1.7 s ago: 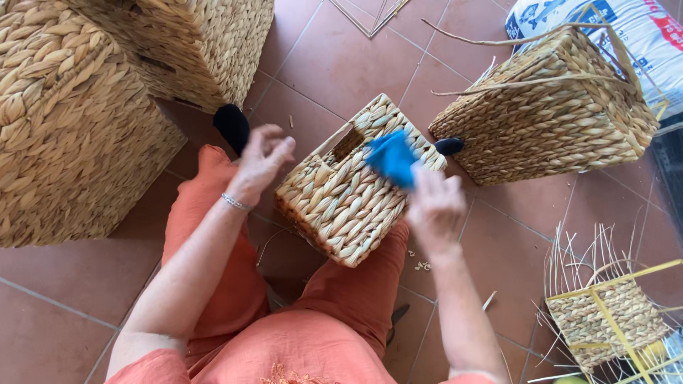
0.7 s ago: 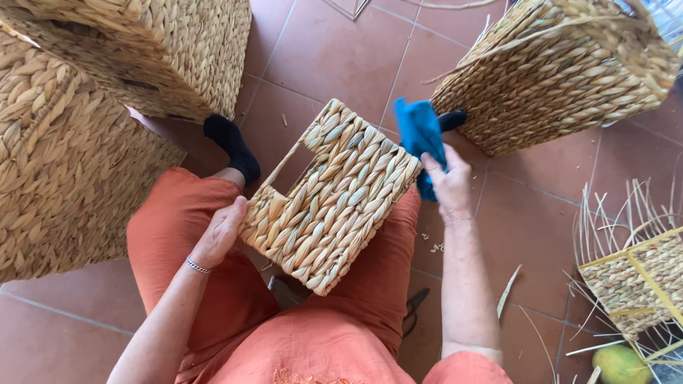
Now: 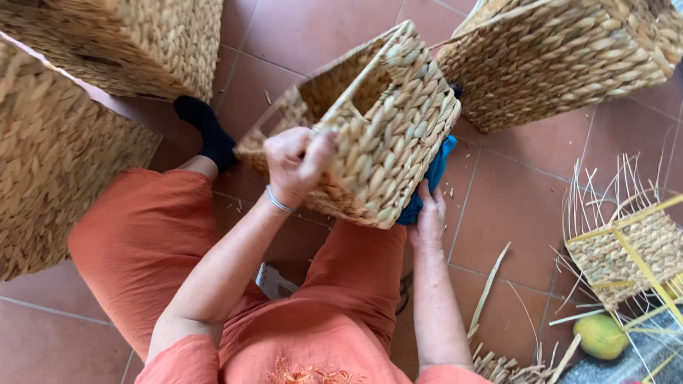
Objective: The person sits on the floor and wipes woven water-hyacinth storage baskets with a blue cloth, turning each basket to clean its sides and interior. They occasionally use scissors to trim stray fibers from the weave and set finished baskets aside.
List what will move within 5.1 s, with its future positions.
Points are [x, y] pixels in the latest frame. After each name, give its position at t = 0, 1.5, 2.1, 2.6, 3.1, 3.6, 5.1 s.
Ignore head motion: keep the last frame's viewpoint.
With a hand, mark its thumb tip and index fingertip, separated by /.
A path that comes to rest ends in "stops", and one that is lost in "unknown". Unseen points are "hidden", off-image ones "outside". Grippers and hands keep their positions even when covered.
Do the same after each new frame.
small rectangular woven basket with cut-out handles: [357, 128] [339, 151] [339, 149] [346, 145] [352, 148] [352, 144] [334, 139]
blue cloth: [431, 179] [419, 233] stops
dark metal scissors: [403, 291] [401, 297] [414, 312] [424, 246] [401, 229] [392, 218] [450, 177]
left hand: [328, 140]/[315, 155] [342, 224]/[342, 226] [347, 226]/[347, 225] [373, 221]/[371, 218] [387, 220]/[386, 217] [392, 221]/[389, 217] [434, 134]/[432, 127]
right hand: [425, 183]/[422, 172] [382, 296]/[397, 297] [410, 303]/[424, 309] [430, 277]/[430, 227] [405, 248]/[424, 227] [394, 231]/[419, 233] [413, 196]/[437, 178]

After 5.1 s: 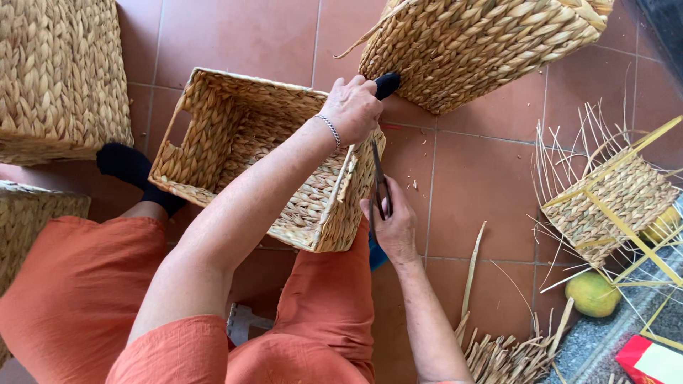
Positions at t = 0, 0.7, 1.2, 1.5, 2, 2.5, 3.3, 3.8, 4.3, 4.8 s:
small rectangular woven basket with cut-out handles: [269, 158] [269, 158] [269, 156] [269, 156] [269, 155] [269, 156] [268, 156] [274, 152] [273, 146] [265, 144]
dark metal scissors: [379, 187] [367, 172] [422, 187] [424, 236] [400, 238] [364, 213] [364, 207] [381, 220] [405, 211] [403, 207]
left hand: [373, 130]/[370, 122] [354, 125]/[345, 126] [318, 113]/[320, 120] [306, 150]/[302, 145] [354, 154]/[354, 157] [356, 160]/[352, 164] [352, 162]/[349, 165] [306, 165]/[305, 155] [292, 219]/[290, 212] [335, 194]/[323, 174]
right hand: [364, 200]/[385, 177] [359, 184]/[379, 158] [422, 185]/[414, 178] [425, 228]/[417, 236] [408, 236]/[389, 226] [378, 198]/[348, 210] [367, 187]/[355, 206] [385, 213]/[367, 215] [406, 203]/[397, 203] [412, 198]/[401, 197]

